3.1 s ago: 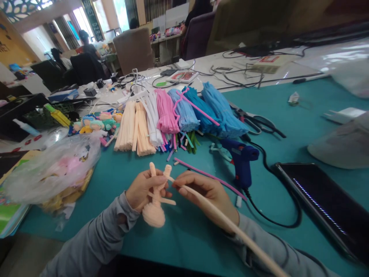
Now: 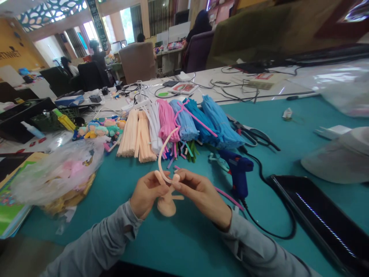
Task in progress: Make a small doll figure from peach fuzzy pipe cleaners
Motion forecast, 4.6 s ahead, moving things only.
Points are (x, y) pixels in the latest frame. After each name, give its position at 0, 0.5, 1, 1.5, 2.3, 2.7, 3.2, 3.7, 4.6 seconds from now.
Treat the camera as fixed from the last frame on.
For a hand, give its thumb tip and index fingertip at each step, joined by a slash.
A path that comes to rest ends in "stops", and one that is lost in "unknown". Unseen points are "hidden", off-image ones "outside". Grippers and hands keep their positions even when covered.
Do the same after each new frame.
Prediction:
peach pipe cleaner doll: (167, 197) (167, 199) (176, 200) (181, 202) (184, 213) (171, 195) (166, 186) (185, 198) (190, 211)
long peach pipe cleaner: (162, 149) (153, 153) (120, 190) (121, 231) (140, 233) (145, 230) (172, 236) (265, 191) (234, 163)
left hand: (171, 186)/(168, 175) (165, 182)/(162, 183) (155, 174)/(165, 173) (167, 194)/(180, 193) (173, 187)/(170, 187) (168, 178)/(162, 179) (169, 182)/(162, 180) (170, 185)/(165, 182) (171, 193)/(169, 191)
right hand: (172, 181)/(174, 186) (170, 184)/(172, 186) (175, 176)/(179, 184) (174, 176)/(180, 184) (165, 191)/(171, 194) (174, 194)/(169, 195) (169, 197)/(164, 202) (176, 187)/(177, 191) (175, 186)/(176, 187)

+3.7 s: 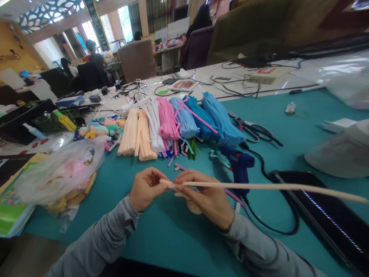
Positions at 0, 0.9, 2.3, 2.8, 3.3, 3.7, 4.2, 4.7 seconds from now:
peach pipe cleaner doll: (185, 195) (191, 208) (175, 192) (174, 192) (175, 192) (183, 195) (171, 202) (165, 202)
long peach pipe cleaner: (265, 186) (234, 159) (184, 156) (212, 148) (178, 157) (176, 157) (171, 158) (166, 159)
left hand: (170, 182)/(165, 179) (172, 191)/(169, 188) (171, 183)/(167, 183) (172, 185)/(170, 188) (173, 188)/(173, 189) (156, 179)/(157, 162) (179, 192)/(175, 187) (176, 185)/(172, 189)
right hand: (176, 184)/(178, 188) (175, 184)/(177, 184) (176, 186)/(171, 182) (174, 186)/(173, 187) (173, 187)/(171, 190) (179, 180)/(182, 186) (174, 187)/(179, 185) (176, 186)/(178, 190)

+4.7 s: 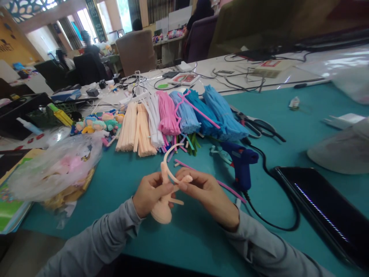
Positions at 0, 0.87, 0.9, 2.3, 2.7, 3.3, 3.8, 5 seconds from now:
peach pipe cleaner doll: (165, 199) (163, 203) (163, 203) (169, 204) (165, 202) (166, 205) (166, 208) (165, 195)
long peach pipe cleaner: (167, 155) (168, 156) (169, 155) (138, 220) (139, 222) (136, 222) (140, 227) (141, 236)
left hand: (177, 182)/(173, 185) (185, 193)/(176, 193) (185, 194)/(176, 192) (179, 186)/(176, 191) (178, 183)/(169, 190) (175, 180)/(176, 191) (178, 188)/(173, 194) (174, 186)/(167, 187)

